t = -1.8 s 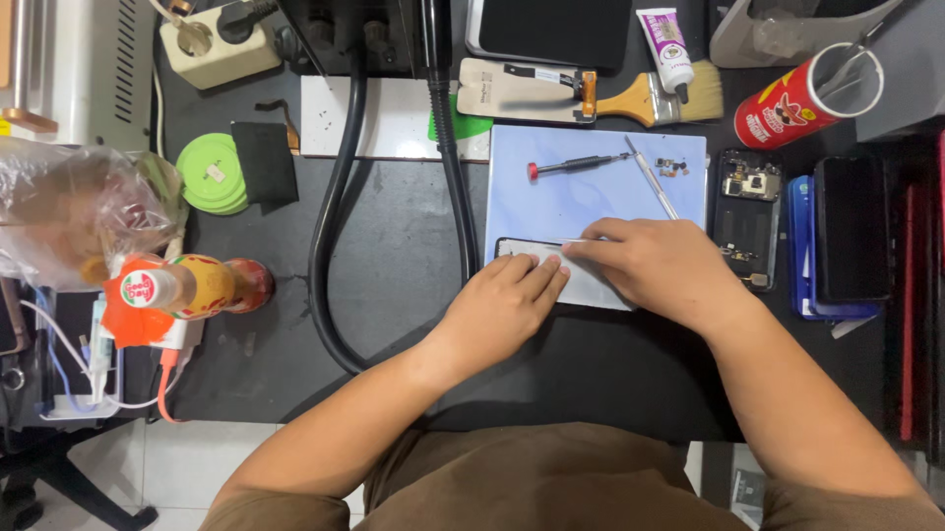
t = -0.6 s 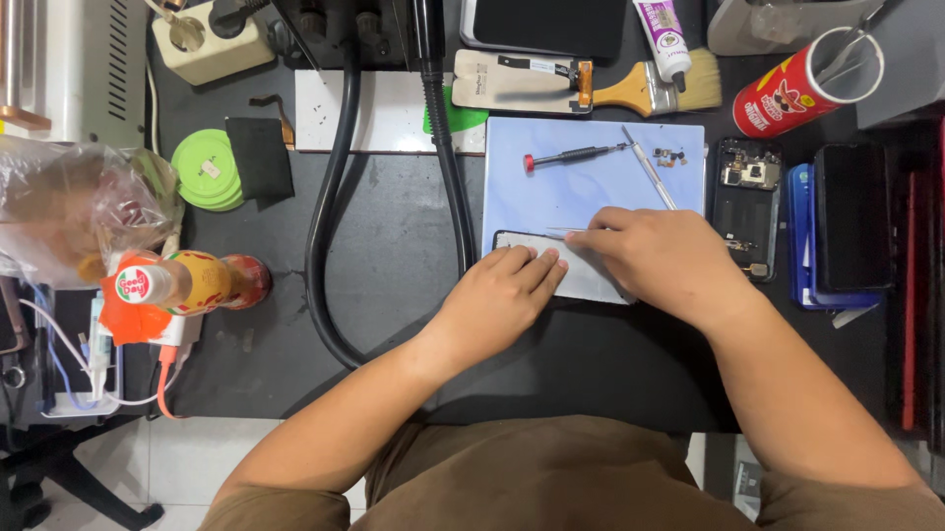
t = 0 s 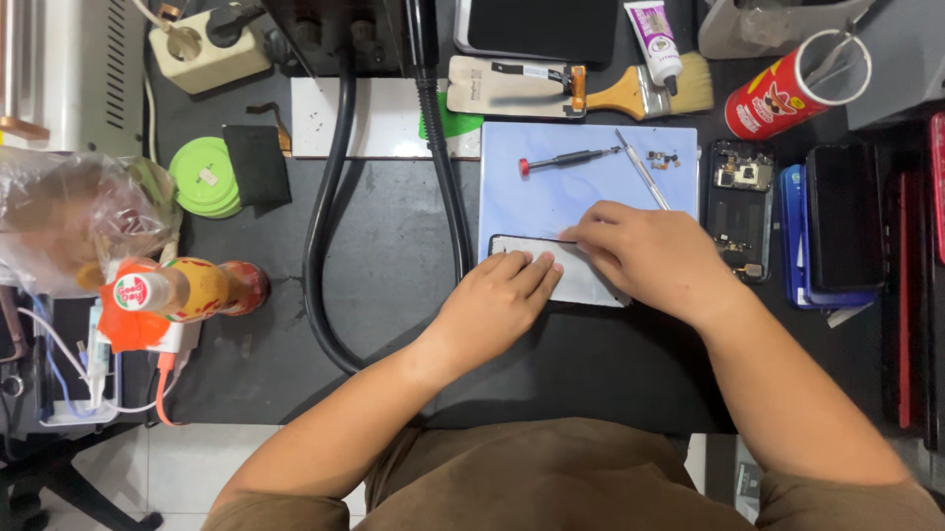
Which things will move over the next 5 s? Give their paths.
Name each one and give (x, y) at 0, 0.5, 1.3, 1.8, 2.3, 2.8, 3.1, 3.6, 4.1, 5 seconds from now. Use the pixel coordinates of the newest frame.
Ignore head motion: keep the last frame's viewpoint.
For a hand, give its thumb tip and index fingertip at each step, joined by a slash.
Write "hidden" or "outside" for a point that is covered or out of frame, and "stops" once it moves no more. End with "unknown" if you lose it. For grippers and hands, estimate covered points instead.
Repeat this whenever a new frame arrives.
metal tweezers: (620, 246) (576, 220) (580, 217) (572, 218) (543, 203) (549, 204) (552, 214) (551, 236) (557, 217) (711, 188)
right hand: (589, 254)/(570, 242) (539, 241)/(552, 201) (548, 239)/(563, 206) (546, 238)/(554, 211) (539, 244)/(531, 185) (537, 236)/(546, 191) (534, 232)/(550, 193) (548, 242)/(549, 218) (544, 241)/(548, 192) (695, 189)/(719, 175)

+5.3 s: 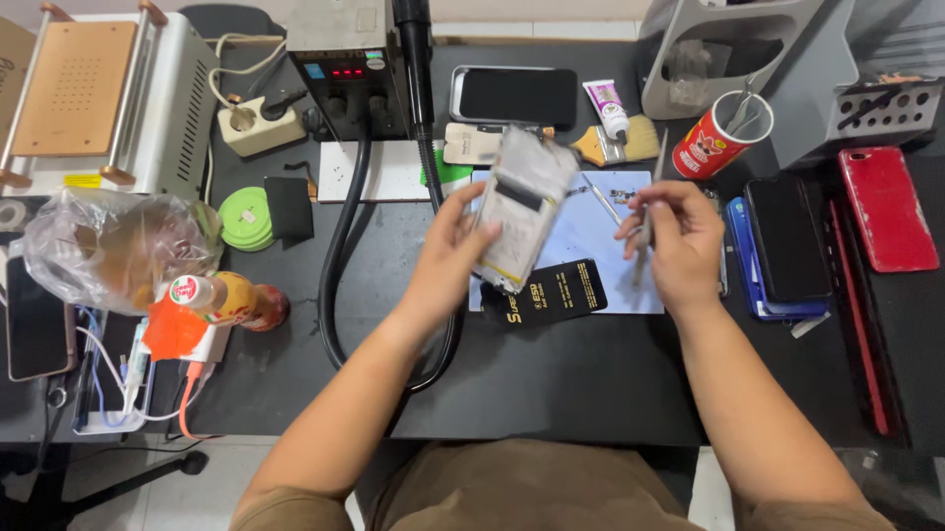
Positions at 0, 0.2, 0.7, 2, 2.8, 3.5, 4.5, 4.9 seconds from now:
phone frame with grey metal plate: (523, 209) (481, 190) (508, 225) (502, 240) (505, 244) (491, 242) (500, 245) (519, 264)
metal tweezers: (648, 221) (624, 224) (599, 224) (651, 208) (654, 210) (620, 222) (613, 207) (583, 231)
left hand: (498, 226)/(494, 186) (463, 192)/(510, 174) (476, 190)/(552, 211) (463, 187)/(519, 160) (466, 191)/(518, 171) (438, 188)/(482, 165) (443, 202)/(522, 194) (483, 215)/(550, 213)
right hand: (654, 200)/(644, 193) (634, 187)/(622, 181) (584, 212)/(578, 175) (607, 196)/(602, 183) (605, 198)/(608, 188) (578, 223)/(608, 180) (602, 217)/(626, 175) (572, 232)/(581, 218)

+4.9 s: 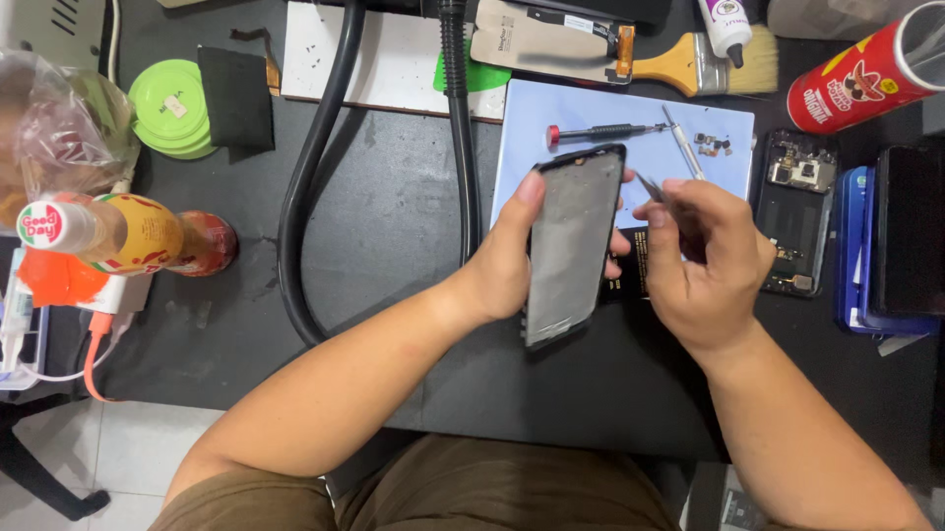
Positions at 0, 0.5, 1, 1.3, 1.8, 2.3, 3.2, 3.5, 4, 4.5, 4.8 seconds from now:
phone frame with grey metal plate: (571, 245) (535, 235) (529, 228) (533, 237) (541, 239) stops
metal tweezers: (676, 211) (724, 237) (718, 272) (709, 259) (717, 241) (720, 238) (710, 229) (708, 230) (707, 237) (713, 231) (709, 228)
left hand: (534, 168)/(624, 173) (557, 218)/(587, 196) (563, 229)/(581, 164) (572, 230)/(594, 168) (567, 241)/(600, 197) (570, 242)/(599, 196) (570, 244)/(600, 199) (569, 243)/(603, 198) (568, 240)/(601, 190) stops
right hand: (658, 210)/(678, 191) (678, 220)/(684, 201) (657, 283)/(648, 266) (648, 262)/(640, 253) (656, 256)/(632, 243) (658, 261)/(636, 245) (643, 255)/(626, 246) (638, 255)/(622, 247) (650, 262)/(626, 246) (653, 260)/(628, 244) (647, 256)/(620, 243)

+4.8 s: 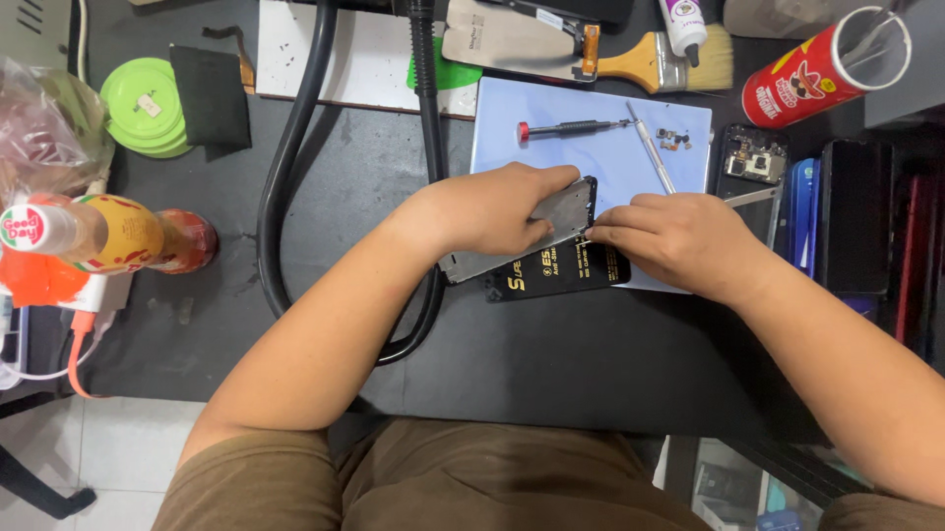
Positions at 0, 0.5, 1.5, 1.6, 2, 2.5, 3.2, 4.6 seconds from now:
metal tweezers: (679, 215) (681, 216) (685, 215) (686, 213) (682, 213) (679, 215) (684, 251) (691, 245)

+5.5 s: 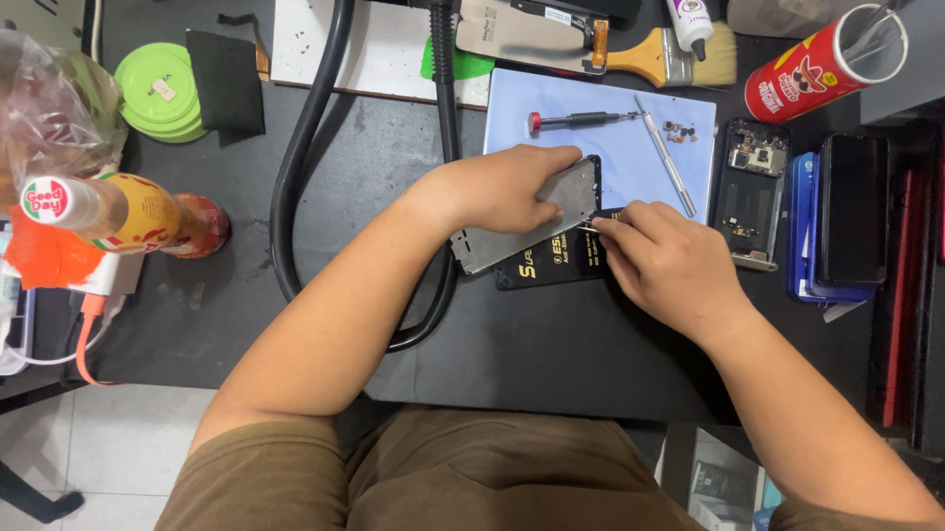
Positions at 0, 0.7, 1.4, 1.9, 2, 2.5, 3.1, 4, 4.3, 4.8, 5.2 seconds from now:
phone frame with grey metal plate: (529, 215) (528, 216) (525, 214) (529, 181) (529, 174) (536, 162) stops
metal tweezers: (678, 245) (672, 253) (676, 253) (689, 203) (685, 192) (674, 173) (668, 176) (667, 183) stops
left hand: (556, 216)/(580, 161) (557, 216)/(580, 163) (556, 212)/(578, 161) (565, 165)/(570, 102) (560, 157)/(570, 115) (551, 92)/(583, 118) (548, 98)/(608, 86) stops
right hand: (605, 242)/(601, 225) (602, 236)/(602, 234) (612, 241)/(601, 226) (616, 187)/(616, 182) (619, 175)/(615, 166) (622, 150)/(625, 141) (619, 158)/(623, 146) stops

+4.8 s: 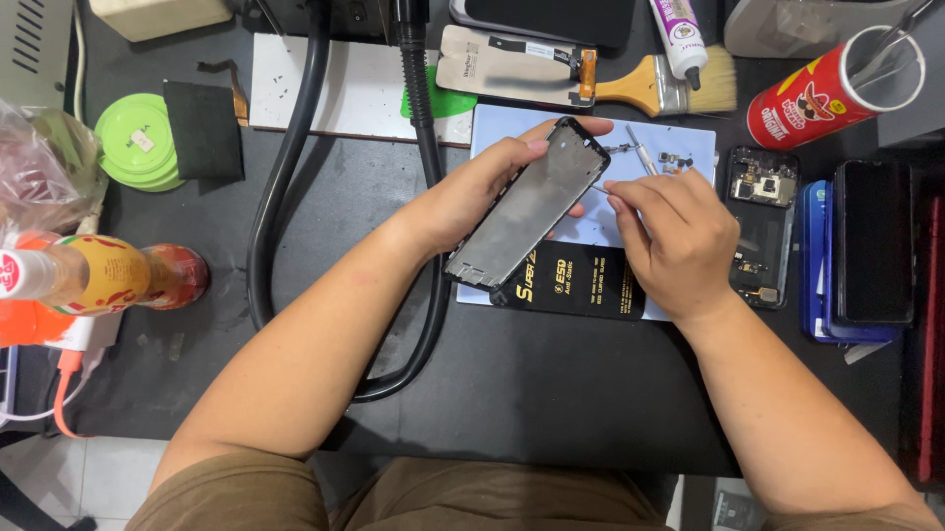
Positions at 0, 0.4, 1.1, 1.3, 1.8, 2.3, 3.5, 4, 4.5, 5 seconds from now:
right hand: (615, 198)/(615, 189) (612, 198)/(616, 189) (608, 199)/(612, 194) (605, 207)/(608, 194) (601, 209)/(605, 193) (601, 209)/(608, 197) (604, 208)/(602, 191) (599, 214)/(602, 199) (601, 214)/(593, 199) (592, 216)/(597, 200)

